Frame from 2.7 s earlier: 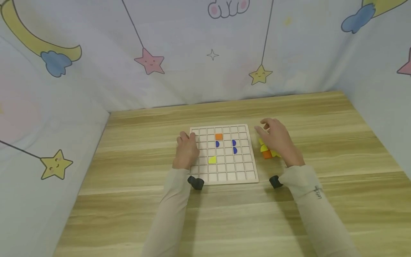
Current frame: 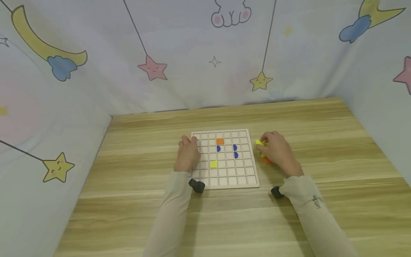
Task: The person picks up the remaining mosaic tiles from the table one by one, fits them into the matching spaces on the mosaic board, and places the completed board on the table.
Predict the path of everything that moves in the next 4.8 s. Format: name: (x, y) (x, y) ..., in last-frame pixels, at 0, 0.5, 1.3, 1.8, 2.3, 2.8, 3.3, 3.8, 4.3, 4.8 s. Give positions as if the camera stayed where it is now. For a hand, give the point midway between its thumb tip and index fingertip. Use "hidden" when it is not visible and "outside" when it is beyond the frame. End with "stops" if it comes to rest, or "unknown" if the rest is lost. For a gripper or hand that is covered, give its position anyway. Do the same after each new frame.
yellow quarter-circle tile: (259, 143) (255, 142) (247, 146) (240, 148) (235, 153) (230, 156) (226, 162) (222, 163) stops
right hand: (255, 143) (251, 143) (242, 147) (236, 150) (230, 154) (226, 157) (221, 162) stops

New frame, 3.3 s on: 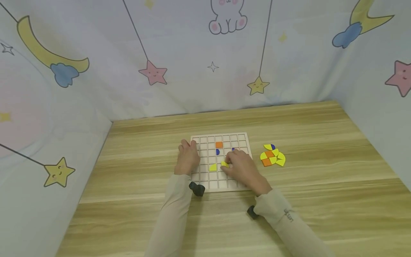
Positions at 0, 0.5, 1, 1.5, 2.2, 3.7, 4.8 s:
right hand: (220, 165) (218, 166) (218, 167) (220, 165) (221, 163) (264, 145) (264, 146)

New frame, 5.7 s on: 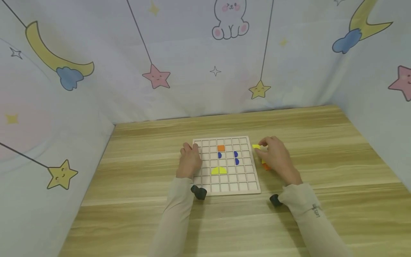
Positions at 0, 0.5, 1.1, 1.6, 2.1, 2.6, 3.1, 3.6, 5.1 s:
yellow quarter-circle tile: (256, 146) (247, 150) (239, 156) (230, 163) (222, 170) (217, 176) stops
right hand: (253, 147) (242, 150) (235, 157) (226, 164) (220, 170) (214, 177) (213, 178) (213, 178) (235, 161)

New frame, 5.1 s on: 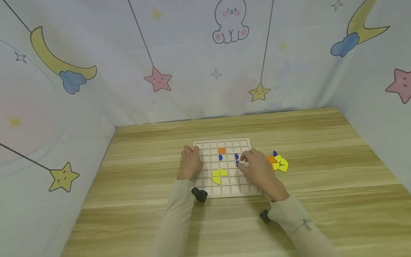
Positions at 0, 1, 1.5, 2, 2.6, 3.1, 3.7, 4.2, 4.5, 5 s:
yellow quarter-circle tile: (278, 158) (278, 158) (277, 158) (277, 158) (277, 157) (276, 155) (265, 154) (258, 156) (254, 158) (245, 163)
right hand: (236, 163) (275, 157) (274, 157) (272, 157) (273, 158) (272, 155) (261, 154) (254, 156) (250, 158) (241, 163)

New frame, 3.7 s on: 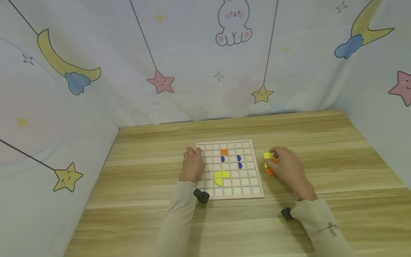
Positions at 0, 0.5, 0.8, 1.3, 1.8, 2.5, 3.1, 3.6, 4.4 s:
yellow quarter-circle tile: (267, 156) (261, 158) (256, 160) (247, 165) (239, 173) (231, 180) (228, 182) stops
right hand: (263, 156) (257, 157) (252, 160) (243, 165) (236, 173) (228, 180) (226, 181) (227, 180) (234, 175)

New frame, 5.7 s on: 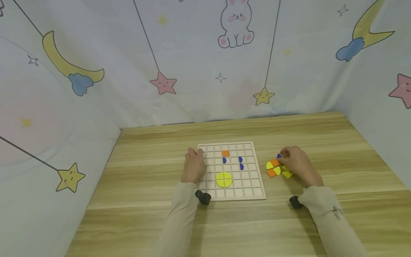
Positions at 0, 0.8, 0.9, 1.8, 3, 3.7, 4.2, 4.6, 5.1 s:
blue half-circle tile: (279, 156) (279, 156) (278, 155) (252, 156) (230, 166) (226, 168) stops
right hand: (274, 155) (273, 156) (272, 155) (247, 156) (225, 166) (224, 165) (225, 166) (234, 162) (257, 161)

